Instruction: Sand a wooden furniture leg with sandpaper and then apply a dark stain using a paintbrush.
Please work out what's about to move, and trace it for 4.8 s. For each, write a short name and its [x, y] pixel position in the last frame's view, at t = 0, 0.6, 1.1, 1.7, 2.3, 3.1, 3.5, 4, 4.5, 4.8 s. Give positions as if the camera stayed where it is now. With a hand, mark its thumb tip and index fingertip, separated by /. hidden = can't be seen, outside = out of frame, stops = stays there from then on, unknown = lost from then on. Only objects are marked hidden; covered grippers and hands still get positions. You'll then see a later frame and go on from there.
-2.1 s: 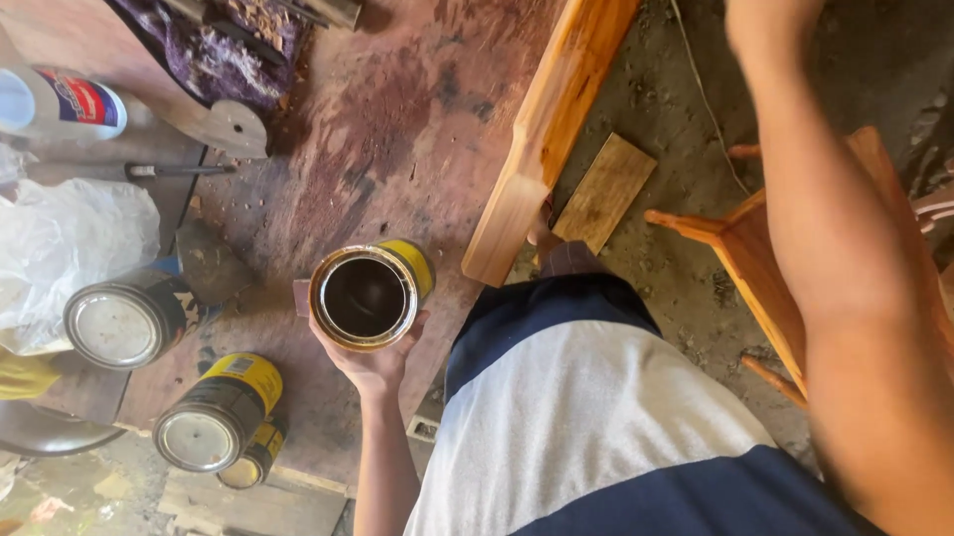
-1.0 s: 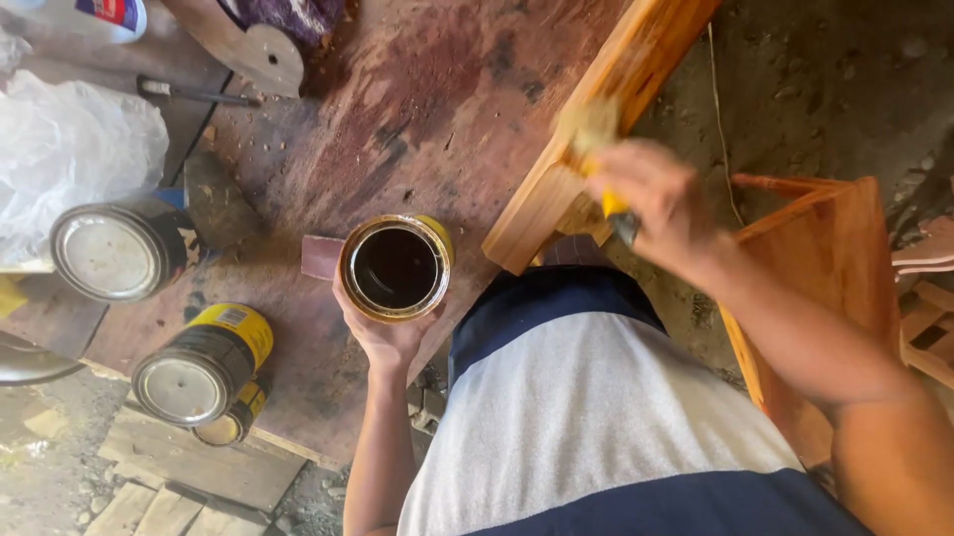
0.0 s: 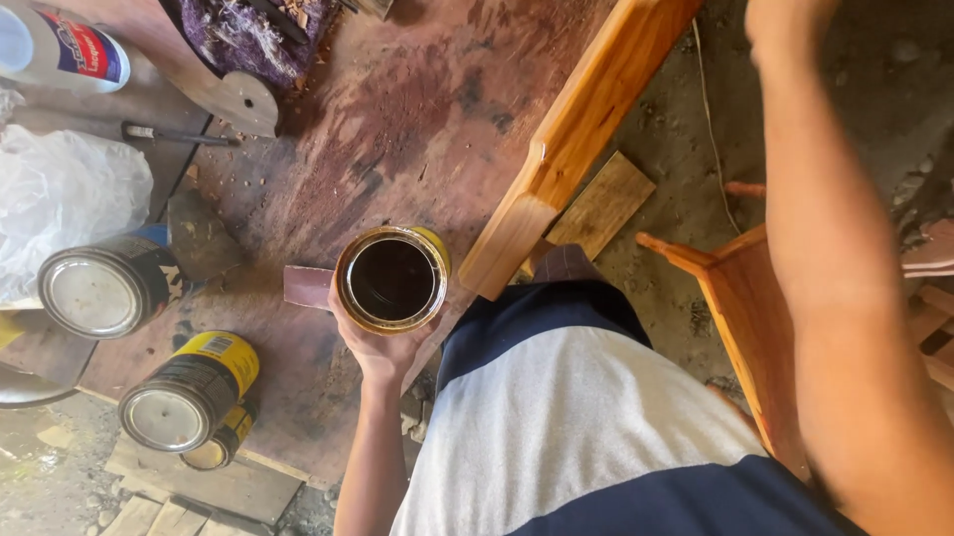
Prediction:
open yellow can of dark stain: [392, 278] [462, 225] [449, 219] [387, 267] [321, 341] [297, 341] [302, 336] [298, 328] [299, 270] [313, 224]
yellow-handled paintbrush: [643, 111] [619, 155] [441, 221] [572, 191] [474, 304] [488, 256] [506, 227] [509, 256] [466, 332] [462, 324]
left hand: [441, 303]/[351, 264] [476, 277]/[383, 216] [473, 279]/[359, 235] [424, 314]/[302, 289] [366, 366]/[261, 366] [325, 391]/[227, 351] [325, 383]/[233, 344] [324, 377]/[226, 341] [332, 318]/[231, 279] [358, 268]/[253, 225]

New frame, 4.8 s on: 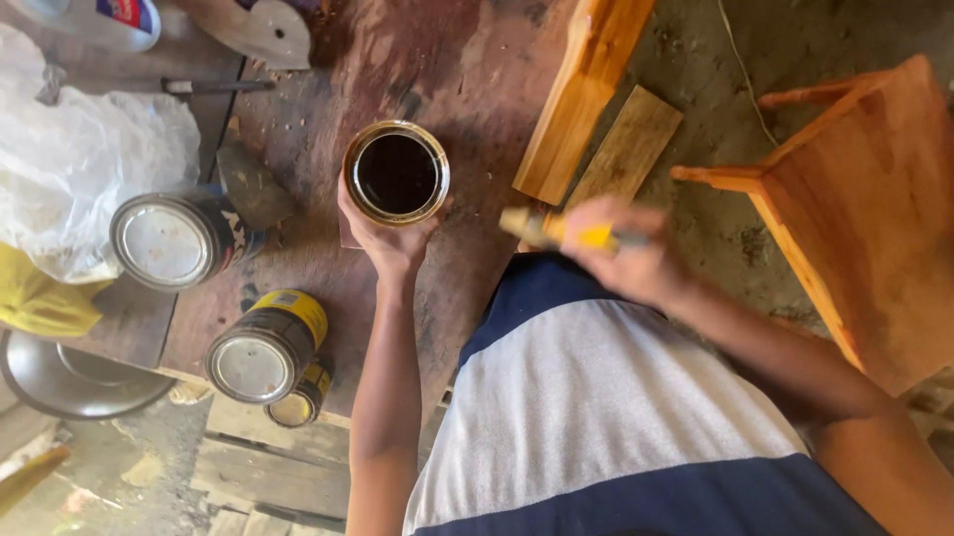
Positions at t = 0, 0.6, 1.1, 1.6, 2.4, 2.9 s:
open yellow can of dark stain: [396, 173] [398, 143] [369, 171] stops
yellow-handled paintbrush: [571, 232] [643, 121] [687, 156] [743, 157] outside outside
long wooden furniture leg: [589, 86] [589, 86] [589, 86] [589, 86] outside outside
left hand: [450, 201]/[349, 166] [459, 174]/[365, 150] [534, 238]/[492, 215] [530, 227]/[490, 201] [503, 240]/[502, 226] [453, 204]/[465, 198]
right hand: [572, 222]/[580, 220] [641, 133]/[654, 126] [678, 164]/[683, 151] [731, 162]/[735, 150] outside outside

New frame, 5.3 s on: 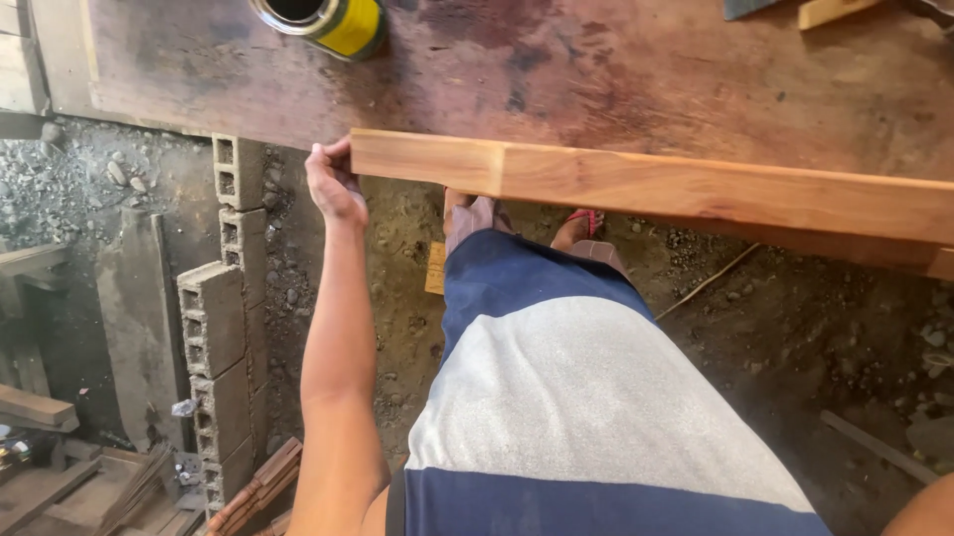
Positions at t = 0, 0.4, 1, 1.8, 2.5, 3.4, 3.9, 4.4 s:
open yellow can of dark stain: [320, 18] [320, 18] [457, 47] [446, 34] [394, 14] [402, 24] [407, 38] [417, 32]
yellow-handled paintbrush: hidden hidden [396, 28] outside [770, 342] [712, 265] [780, 234] [712, 209]
long wooden furniture leg: [656, 186] [680, 209] stops
left hand: [310, 146]/[344, 137] [429, 125]/[336, 56] [450, 93]/[355, 16] [447, 78]/outside [466, 76]/[414, 21] [461, 69]/[435, 32] [438, 59]/[418, 22] [462, 72]/[428, 28]

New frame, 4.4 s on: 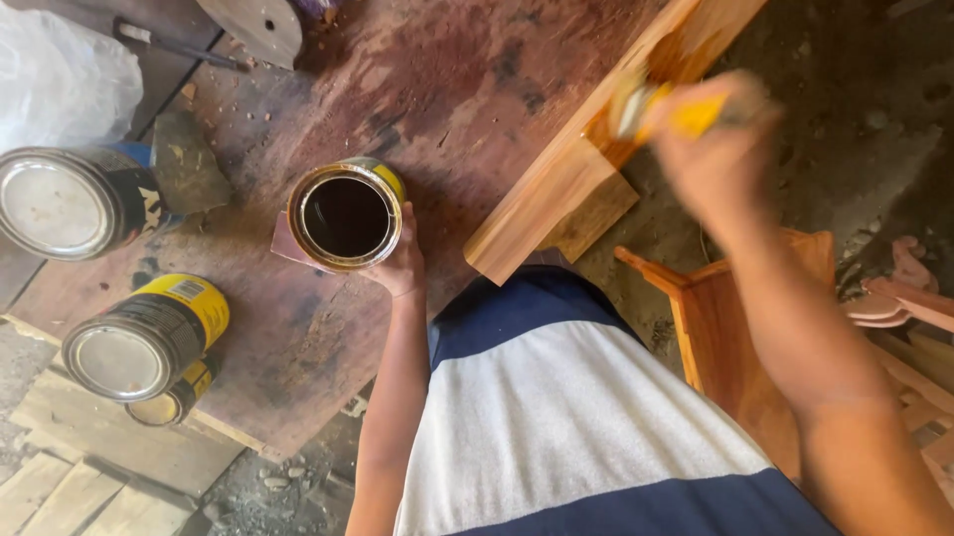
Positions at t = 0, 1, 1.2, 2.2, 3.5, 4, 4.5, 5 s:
open yellow can of dark stain: [349, 213] [353, 208] [354, 204] [348, 188] [336, 203] [358, 203] [347, 213] [399, 274]
yellow-handled paintbrush: [678, 112] [587, 252] [512, 329] [553, 326] [630, 222] [534, 317] [579, 264] [588, 327]
left hand: [407, 208]/[361, 214] [418, 206]/[341, 221] [397, 211]/[346, 216] [334, 228]/[349, 195] [402, 214]/[325, 218] [421, 220]/[308, 213] [406, 236]/[282, 216] [461, 309]/[322, 259]
right hand: [663, 121]/[675, 114] [565, 261]/[572, 251] [520, 325]/[515, 319] [547, 326]/[562, 323] [622, 238]/[616, 237] [538, 294]/[537, 296] [561, 280]/[568, 270] [580, 335]/[586, 320]

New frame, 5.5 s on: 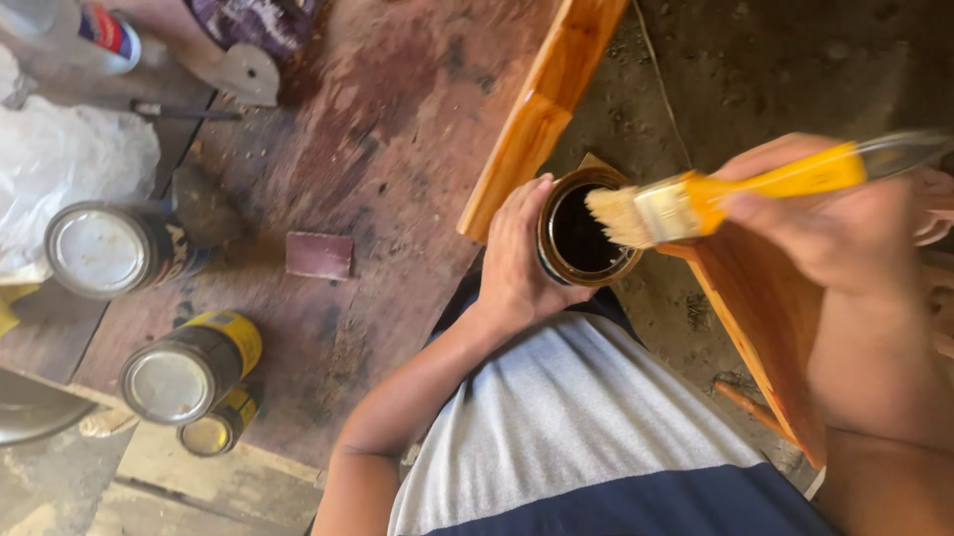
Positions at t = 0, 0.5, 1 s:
open yellow can of dark stain: [589, 228] [693, 195] [723, 160]
yellow-handled paintbrush: [745, 194] [826, 172] [904, 155]
left hand: [589, 284]/[543, 181] [674, 253]/[667, 139] [700, 218]/[699, 100]
right hand: [741, 196]/[746, 176] [795, 181]/[814, 163] [878, 148]/[904, 134]

